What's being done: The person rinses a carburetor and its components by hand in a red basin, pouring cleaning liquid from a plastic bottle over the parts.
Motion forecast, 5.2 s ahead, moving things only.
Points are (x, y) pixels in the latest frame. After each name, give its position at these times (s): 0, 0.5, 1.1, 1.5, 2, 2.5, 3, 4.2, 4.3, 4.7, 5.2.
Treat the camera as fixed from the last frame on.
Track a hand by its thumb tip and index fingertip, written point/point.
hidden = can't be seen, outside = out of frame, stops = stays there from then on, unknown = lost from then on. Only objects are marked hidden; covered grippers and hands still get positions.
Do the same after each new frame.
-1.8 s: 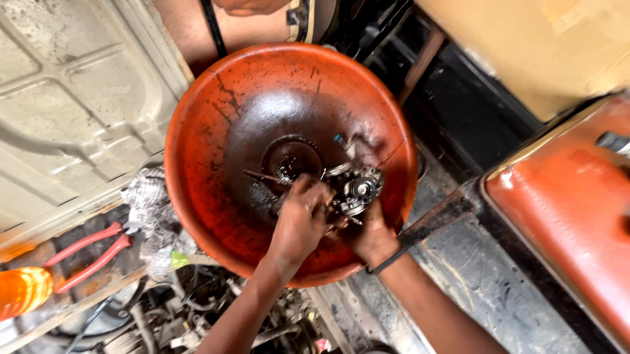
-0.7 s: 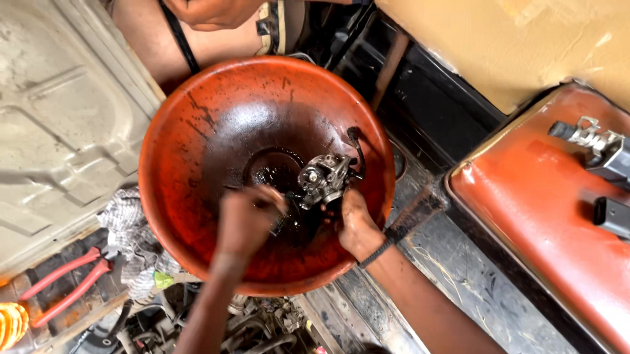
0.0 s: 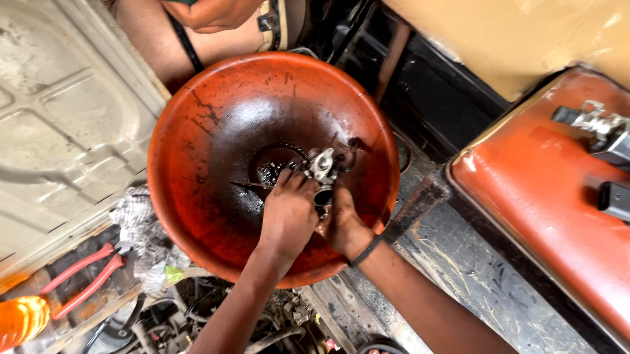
metal carburetor with attached cable: (323, 175) (319, 169) (274, 173) (240, 176) (242, 180) (254, 179) (257, 178) (265, 185) (268, 183) (268, 179) (266, 185)
thin screwdriver with dark handle: (252, 186) (259, 188) (270, 192) (282, 196) (310, 187) stops
left hand: (307, 202)/(313, 185) (273, 188)/(275, 178) (276, 170)/(265, 154) (240, 174)/(232, 156) (232, 170)/(231, 159) (234, 162)/(244, 155) (241, 165)/(245, 161) (246, 166)/(256, 166) (242, 164)/(255, 165) (248, 169)/(255, 167) (246, 181)/(253, 178)
right hand: (336, 175)/(312, 181) (338, 166)/(319, 171) (306, 155)/(301, 182) (324, 176)/(332, 180) (316, 176)/(323, 177) (280, 185)/(274, 167) (294, 228)/(293, 226) (299, 237)/(287, 218) (317, 215)/(291, 192) (288, 227)/(281, 207) (297, 216)/(289, 222)

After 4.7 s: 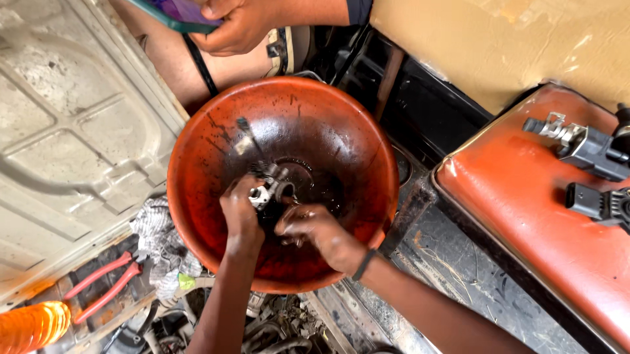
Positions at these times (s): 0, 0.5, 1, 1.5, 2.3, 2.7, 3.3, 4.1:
metal carburetor with attached cable: (270, 190) (268, 196) (270, 204) (269, 215) (274, 217) (262, 201) stops
left hand: (252, 181)/(258, 179) (250, 193)/(257, 190) (245, 188)/(268, 186) (249, 189)/(273, 193) (256, 193)/(272, 198) (237, 184)/(261, 184) (245, 178)/(257, 177) (232, 176)/(254, 177)
right hand: (289, 234)/(282, 215) (296, 222)/(289, 228) (300, 193)/(303, 183) (280, 198)/(264, 181) (288, 201)/(267, 198) (290, 183)/(289, 190) (281, 198)/(265, 173) (325, 213)/(324, 210)

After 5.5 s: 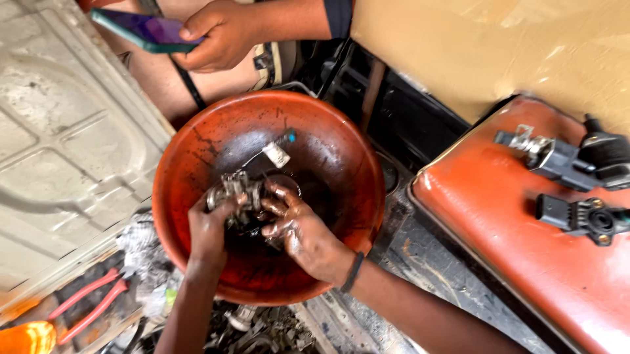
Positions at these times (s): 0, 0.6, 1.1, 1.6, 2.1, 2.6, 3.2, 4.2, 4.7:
metal carburetor with attached cable: (239, 200) (254, 210) (246, 196) (248, 216) (253, 206) (257, 208) (255, 203) (263, 205) (294, 193)
left hand: (235, 200)/(231, 180) (245, 203)/(247, 196) (248, 200)/(240, 186) (227, 203)/(244, 203) (243, 190)/(242, 187) (250, 202)/(254, 196) (263, 214)/(235, 178) (265, 216)/(238, 173) (102, 253)/(77, 220)
right hand: (280, 216)/(271, 181) (304, 238)/(279, 191) (296, 194)/(285, 183) (265, 207)/(267, 191) (272, 193)/(264, 181) (281, 202)/(273, 193) (290, 180)/(278, 190) (266, 204)/(261, 184) (303, 181)/(294, 181)

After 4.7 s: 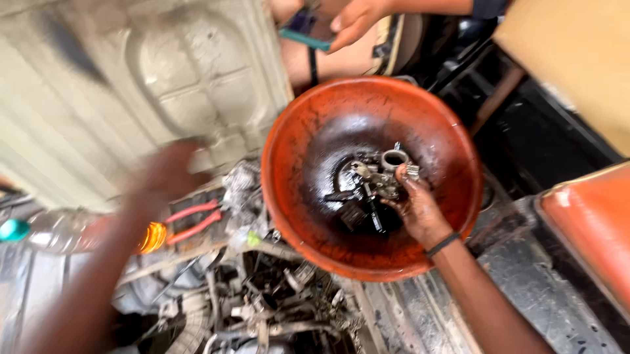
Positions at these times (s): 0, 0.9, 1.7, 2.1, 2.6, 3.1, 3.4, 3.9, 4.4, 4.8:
metal carburetor with attached cable: (386, 176) (378, 164) (370, 190) (365, 186) (367, 192) (370, 190) (373, 191) (365, 188) (363, 185) (365, 182)
clear plastic bottle with teal cap and orange liquid: (84, 233) (98, 255) (261, 159) (248, 122) (297, 103) (319, 103) (322, 100) (336, 87) (377, 72) (383, 71)
left hand: (211, 180)/(199, 146) (107, 258)/(91, 241) (289, 163)/(278, 151) (306, 156)/(280, 132) (352, 160)/(323, 131) (363, 168)/(346, 142) (362, 172)/(355, 147) (370, 166)/(350, 132) (382, 161)/(334, 99) (384, 157)/(336, 94)
right hand: (401, 166)/(388, 165) (402, 163)/(390, 152) (380, 173)/(378, 172) (370, 186)/(371, 172) (377, 168)/(368, 180) (375, 181)/(368, 175) (386, 175)/(371, 167) (352, 206)/(373, 181) (348, 205)/(369, 171) (354, 203)/(383, 164)

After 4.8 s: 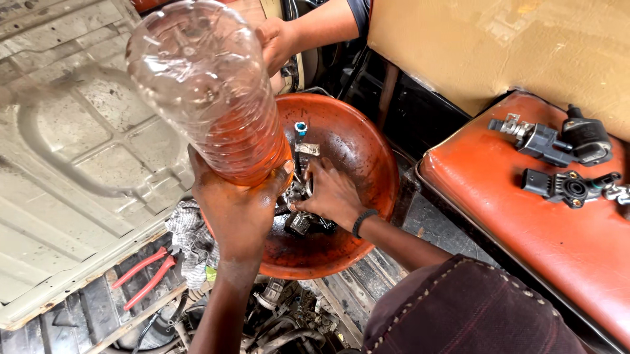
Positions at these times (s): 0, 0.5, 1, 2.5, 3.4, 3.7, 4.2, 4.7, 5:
metal carburetor with attached cable: (297, 191) (300, 197) (304, 193) (302, 201) (309, 186) (305, 177) (303, 172) (306, 169) (306, 178)
clear plastic bottle with teal cap and orange liquid: (219, 108) (229, 109) (237, 114) (201, 120) (198, 47) (190, 9) (198, 31) (180, 31) (183, 41)
left hand: (286, 166)/(227, 124) (295, 165)/(235, 123) (302, 168)/(242, 128) (278, 170)/(229, 140) (285, 118)/(231, 69) (281, 98)/(219, 39) (280, 112)/(212, 59) (280, 112)/(208, 62) (276, 116)/(201, 63)
right hand: (292, 212)/(309, 170) (292, 213)/(295, 177) (292, 208)/(291, 177) (298, 217)/(300, 194) (319, 153)/(310, 168) (316, 150)/(304, 165) (308, 141)/(307, 141) (301, 171)/(306, 144) (302, 171)/(306, 152)

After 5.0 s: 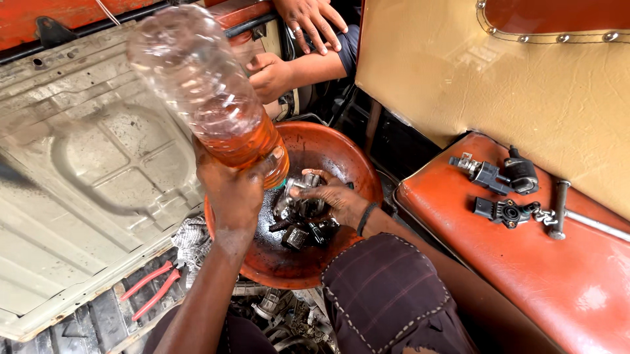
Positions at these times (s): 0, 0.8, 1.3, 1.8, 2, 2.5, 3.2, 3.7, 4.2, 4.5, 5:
metal carburetor with attached cable: (300, 197) (309, 195) (305, 204) (301, 209) (297, 215) (305, 206) (305, 202) (304, 189) (298, 199) stops
clear plastic bottle with teal cap and orange liquid: (212, 98) (177, 129) (194, 133) (192, 137) (198, 142) (187, 197) (235, 185) (233, 187) (224, 187) (218, 196) (224, 183)
left hand: (278, 152)/(224, 113) (250, 166)/(218, 142) (261, 166)/(224, 140) (260, 164)/(224, 144) (261, 164)/(230, 145) (224, 180)/(202, 177) (226, 186)/(241, 174) (229, 180)/(244, 168) (220, 178)/(233, 168) (211, 182)/(229, 164) (219, 174)/(231, 171)
right hand: (298, 191)/(301, 174) (324, 176)/(317, 183) (323, 189)/(319, 193) (321, 191)/(315, 196) (317, 196)/(312, 201) (316, 186)/(311, 193) (318, 183)/(300, 193) (306, 155)/(303, 158) (294, 177)/(286, 170) (305, 174)/(297, 169) (294, 181)/(292, 181)

